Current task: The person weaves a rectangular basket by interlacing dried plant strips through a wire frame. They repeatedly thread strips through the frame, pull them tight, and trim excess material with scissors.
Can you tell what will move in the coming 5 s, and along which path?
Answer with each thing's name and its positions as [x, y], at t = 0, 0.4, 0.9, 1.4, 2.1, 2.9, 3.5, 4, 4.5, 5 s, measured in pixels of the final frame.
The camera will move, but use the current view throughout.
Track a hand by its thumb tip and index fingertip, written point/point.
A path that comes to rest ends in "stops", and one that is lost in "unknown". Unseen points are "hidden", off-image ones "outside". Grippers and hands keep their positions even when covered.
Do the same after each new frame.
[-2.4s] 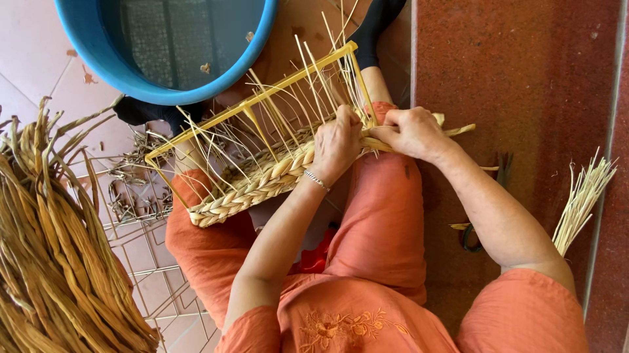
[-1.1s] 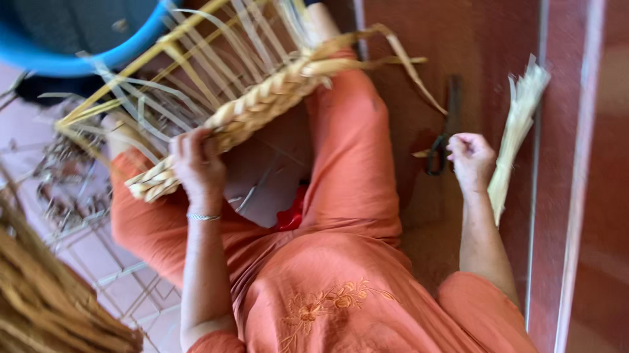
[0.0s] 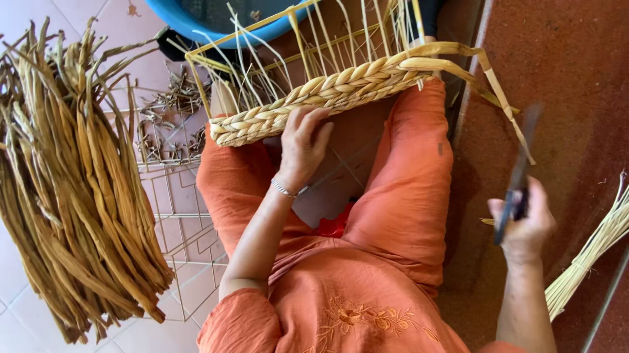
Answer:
partly woven wire-frame basket: [310, 78] [299, 78] [299, 79] [299, 79] [289, 72] [311, 82] stops
black-handled scissors: [517, 184] [436, 131] [420, 111] [419, 111] [456, 103] [356, 138] [345, 136] [368, 130] [367, 132] [322, 127]
left hand: [327, 125]/[323, 110] [350, 103]/[349, 98] [351, 102]/[350, 100] [357, 104]/[353, 102] [325, 166]/[332, 159] [301, 129]/[295, 122] [301, 123]/[297, 123] [296, 148]/[298, 142] [298, 106]/[297, 106] [288, 110]/[287, 108]
right hand: [490, 194]/[521, 179] [426, 153]/[439, 120] [413, 130]/[418, 97] [406, 130]/[418, 95] [433, 129]/[460, 90] [392, 149]/[388, 121] [373, 151]/[371, 118] [394, 149]/[403, 114] [396, 151]/[398, 119] [351, 150]/[348, 112]

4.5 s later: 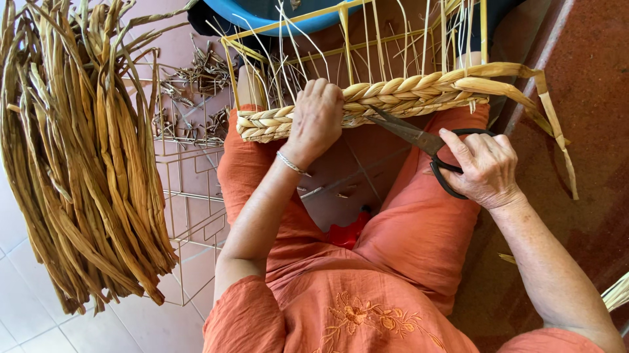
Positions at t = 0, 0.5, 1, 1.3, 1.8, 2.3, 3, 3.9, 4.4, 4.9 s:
partly woven wire-frame basket: [356, 74] [354, 75] [351, 72] [357, 70] [345, 53] [331, 55] [345, 77] [366, 58] [366, 58] [334, 70]
black-handled scissors: [429, 143] [382, 130] [382, 134] [508, 147] [514, 164] [532, 174] [558, 166] [530, 184] [511, 224] [524, 251]
left hand: [338, 100]/[337, 100] [327, 103]/[327, 100] [315, 97]/[312, 92] [325, 182]/[326, 172] [326, 132]/[329, 99] [434, 108]/[439, 110] [455, 137]/[456, 135] [426, 88]/[433, 80] [386, 74]/[396, 63] [440, 62]/[430, 74]
right hand: [433, 161]/[443, 128] [386, 153]/[392, 113] [393, 156]/[403, 117] [487, 165]/[521, 139] [486, 179]/[528, 156] [527, 192]/[516, 167] [545, 182]/[538, 165] [502, 210]/[527, 174] [489, 236]/[521, 223] [507, 137]/[532, 114]

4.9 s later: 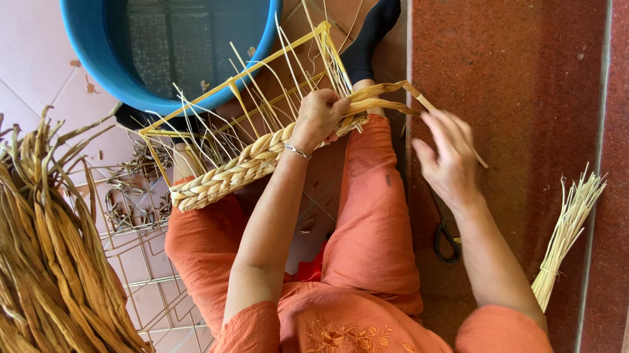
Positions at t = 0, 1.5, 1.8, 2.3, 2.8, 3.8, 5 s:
partly woven wire-frame basket: [254, 127] [261, 133] [260, 133] [260, 129] [255, 131] [296, 134] [278, 142]
left hand: [344, 98]/[342, 109] [339, 94]/[329, 76] [352, 92]/[342, 98] [365, 84]/[350, 98] [346, 93]/[339, 107] [263, 175]/[264, 175] [274, 184]/[274, 156]
right hand: [417, 144]/[426, 122] [364, 78]/[366, 76] [355, 84]/[348, 77] [393, 70]/[385, 83] [418, 85]/[415, 84] [363, 162]/[380, 140] [287, 157]/[294, 151]

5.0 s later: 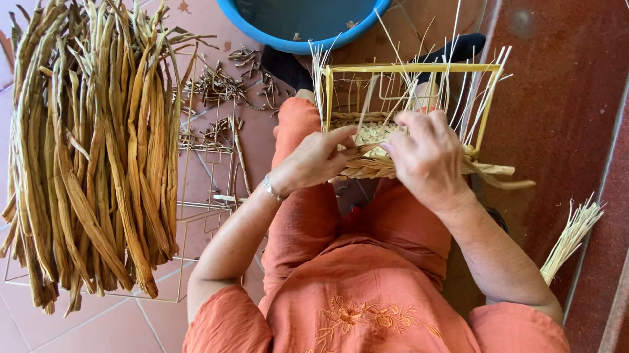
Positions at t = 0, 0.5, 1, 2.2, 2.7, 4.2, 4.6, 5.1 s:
partly woven wire-frame basket: [405, 123] [397, 119] [402, 115] [401, 113] [403, 116] [397, 118] [369, 128] [362, 126]
left hand: [344, 155]/[357, 129] [341, 152]/[345, 128] [346, 151]/[350, 129] [351, 155]/[363, 138] [369, 180]/[360, 162] [342, 147]/[342, 138] [159, 186]/[155, 186] [144, 181]/[146, 185]
right hand: [381, 138]/[392, 135] [380, 144]/[388, 146] [391, 146]/[391, 151] [383, 177]/[393, 169] [401, 150]/[405, 151] [406, 183]/[408, 175] [405, 183]/[411, 177] [398, 183]/[403, 170]

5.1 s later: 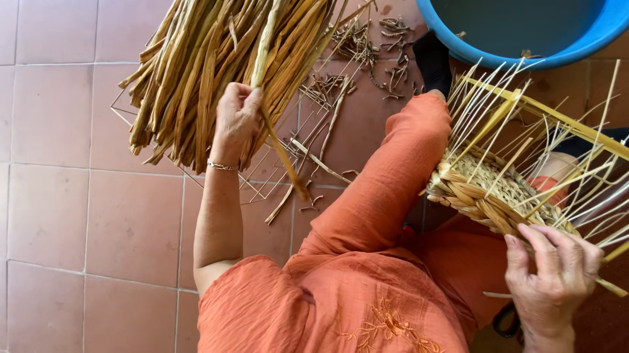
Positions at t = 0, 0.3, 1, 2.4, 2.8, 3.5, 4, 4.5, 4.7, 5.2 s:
partly woven wire-frame basket: [526, 169] [565, 178] stops
black-handled scissors: [506, 319] [506, 319] [506, 319] [488, 276] [529, 305] [528, 295] [546, 296] [528, 285] [496, 286] [552, 305]
long dried plant strip: [258, 83] [349, 119] [443, 213] [453, 215] [411, 228] [439, 254] [430, 256] [441, 254] [447, 249] [540, 260]
left hand: [257, 93]/[254, 98] [335, 114]/[340, 118] [531, 284]/[553, 264] [555, 254]/[553, 246] [559, 238]/[559, 229] [552, 249]/[550, 240] [542, 253]/[542, 247] [550, 240]/[545, 242] [551, 236]/[552, 239] [532, 259]/[528, 255]
right hand: [503, 237]/[520, 228] [434, 253]/[454, 210] [549, 277]/[544, 271] [473, 278]/[489, 277] [505, 298]/[529, 279] [507, 299]/[524, 267] [524, 309]/[540, 271] [510, 281]/[526, 284] [484, 284]/[509, 295] [549, 276]/[552, 259]

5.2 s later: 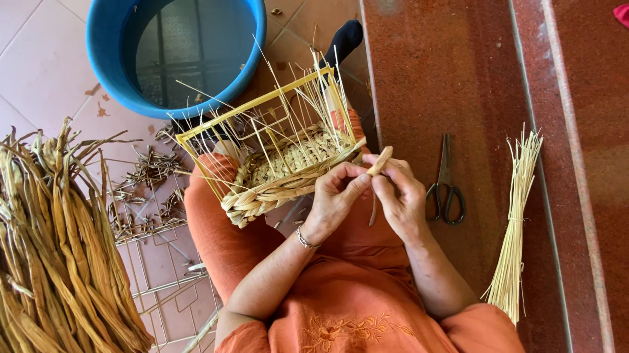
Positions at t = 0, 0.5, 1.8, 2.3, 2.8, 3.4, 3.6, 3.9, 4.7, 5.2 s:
partly woven wire-frame basket: [270, 149] [270, 149] [270, 149] [270, 136] [260, 131] [277, 132] [277, 129] [274, 128] [282, 127] [286, 127]
long dried plant strip: [371, 171] [339, 210] [428, 179] [385, 32] [380, 141] [383, 150] [380, 141] [385, 134] [393, 141] [408, 150]
left hand: [366, 177]/[369, 173] [384, 127]/[388, 147] [320, 245]/[312, 249] [267, 179]/[256, 163] [277, 199]/[273, 190] [278, 165]/[266, 146] [282, 166]/[282, 149] [286, 175]/[293, 154] [295, 180]/[291, 173] [301, 162]/[296, 140]
right hand: [383, 175]/[376, 162] [403, 78]/[387, 89] unknown

